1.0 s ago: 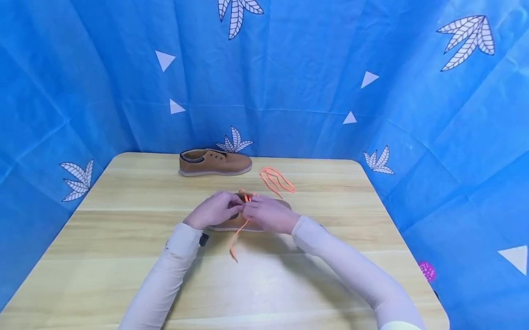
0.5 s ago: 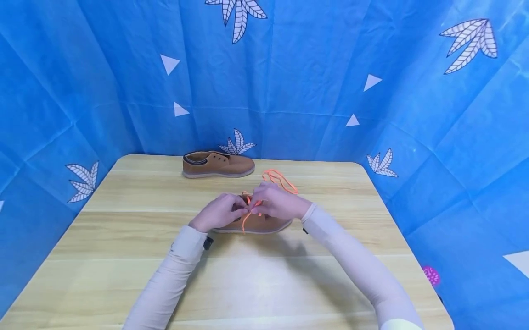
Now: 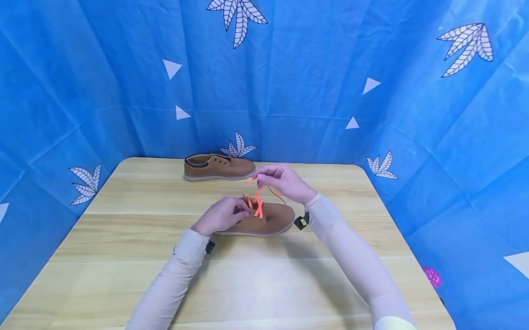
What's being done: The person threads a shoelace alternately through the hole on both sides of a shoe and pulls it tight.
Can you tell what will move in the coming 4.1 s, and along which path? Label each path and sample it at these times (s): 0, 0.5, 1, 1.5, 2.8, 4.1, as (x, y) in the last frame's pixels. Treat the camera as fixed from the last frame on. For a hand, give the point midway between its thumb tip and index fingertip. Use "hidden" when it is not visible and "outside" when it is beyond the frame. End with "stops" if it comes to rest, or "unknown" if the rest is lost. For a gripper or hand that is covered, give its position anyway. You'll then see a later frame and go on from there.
right hand: (251, 177) (249, 170) (245, 199) (244, 205) (245, 206) (265, 201)

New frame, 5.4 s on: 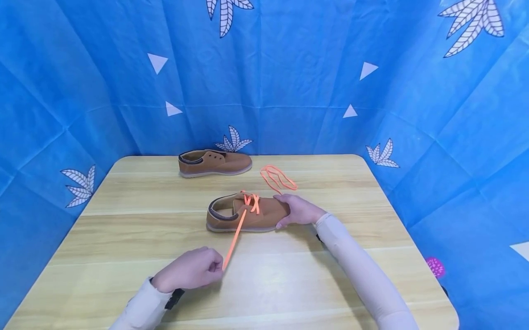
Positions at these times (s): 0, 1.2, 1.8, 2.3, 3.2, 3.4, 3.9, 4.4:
brown leather shoe: (249, 214) (250, 216) (249, 208) (247, 204) (237, 192) stops
orange shoelace: (249, 205) (250, 207) (248, 198) (246, 195) (237, 184) stops
left hand: (215, 277) (231, 240) (217, 246) (198, 242) (169, 165) (170, 165) (175, 162) (178, 161)
right hand: (271, 211) (270, 209) (268, 205) (268, 200) (249, 158) (249, 158) (248, 162) (253, 155)

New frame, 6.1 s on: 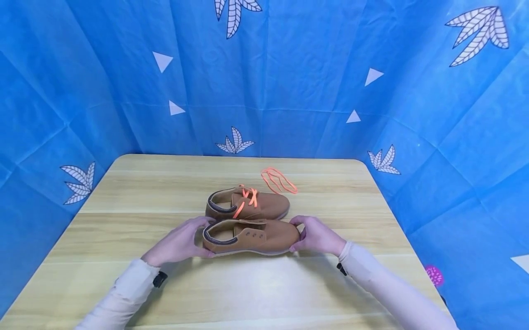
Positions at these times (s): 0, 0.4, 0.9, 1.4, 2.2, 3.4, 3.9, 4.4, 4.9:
brown leather shoe: (250, 238) (249, 237) (245, 223) stops
orange shoelace: (279, 181) (279, 181) (279, 181) (279, 181) (279, 181) (274, 177) (298, 161) (285, 131) (237, 200)
left hand: (210, 240) (210, 239) (209, 223) (209, 218) (209, 221) (211, 224) (211, 223) (209, 216) (237, 194)
right hand: (286, 240) (284, 237) (278, 226) (278, 222) (278, 222) (288, 181) (300, 141) (289, 130) (251, 181)

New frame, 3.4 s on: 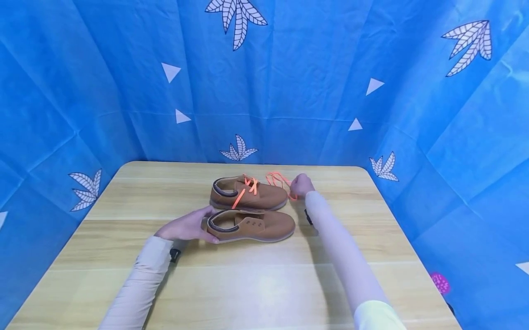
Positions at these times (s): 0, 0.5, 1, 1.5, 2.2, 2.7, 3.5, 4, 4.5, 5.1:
orange shoelace: (281, 182) (305, 167) (297, 136) (266, 194) (256, 212) (255, 210) (263, 218) (272, 229) (272, 232) (251, 246)
left hand: (217, 230) (217, 229) (215, 222) (245, 199) (233, 215) (207, 211) (189, 215) (196, 225) (194, 223) (232, 238)
right hand: (292, 187) (304, 147) (295, 137) (259, 186) (257, 218) (284, 218) (322, 228) (341, 235) (330, 228) (233, 242)

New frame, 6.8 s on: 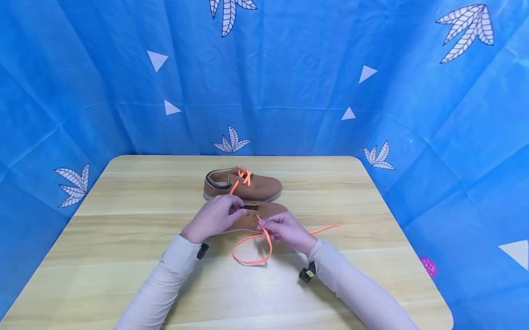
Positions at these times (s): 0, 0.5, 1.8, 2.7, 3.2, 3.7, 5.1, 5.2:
orange shoelace: (263, 247) (262, 247) (258, 243) (258, 238) (257, 236) (250, 230) (248, 234) (248, 234)
right hand: (255, 227) (250, 227) (255, 215) (248, 211) (247, 207) (254, 176) (251, 211) (250, 210)

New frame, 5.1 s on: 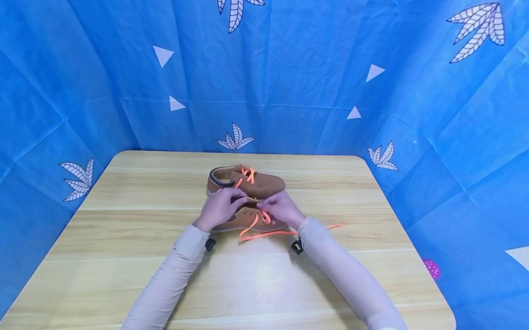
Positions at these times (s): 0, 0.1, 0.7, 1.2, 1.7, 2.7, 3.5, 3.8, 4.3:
left hand: (244, 199) (244, 200) (244, 201) (244, 201) (244, 202) (244, 203) (240, 237) (245, 239) (252, 243)
right hand: (254, 209) (253, 208) (254, 198) (252, 200) (253, 177) (252, 172) (250, 192) (251, 190) (248, 186)

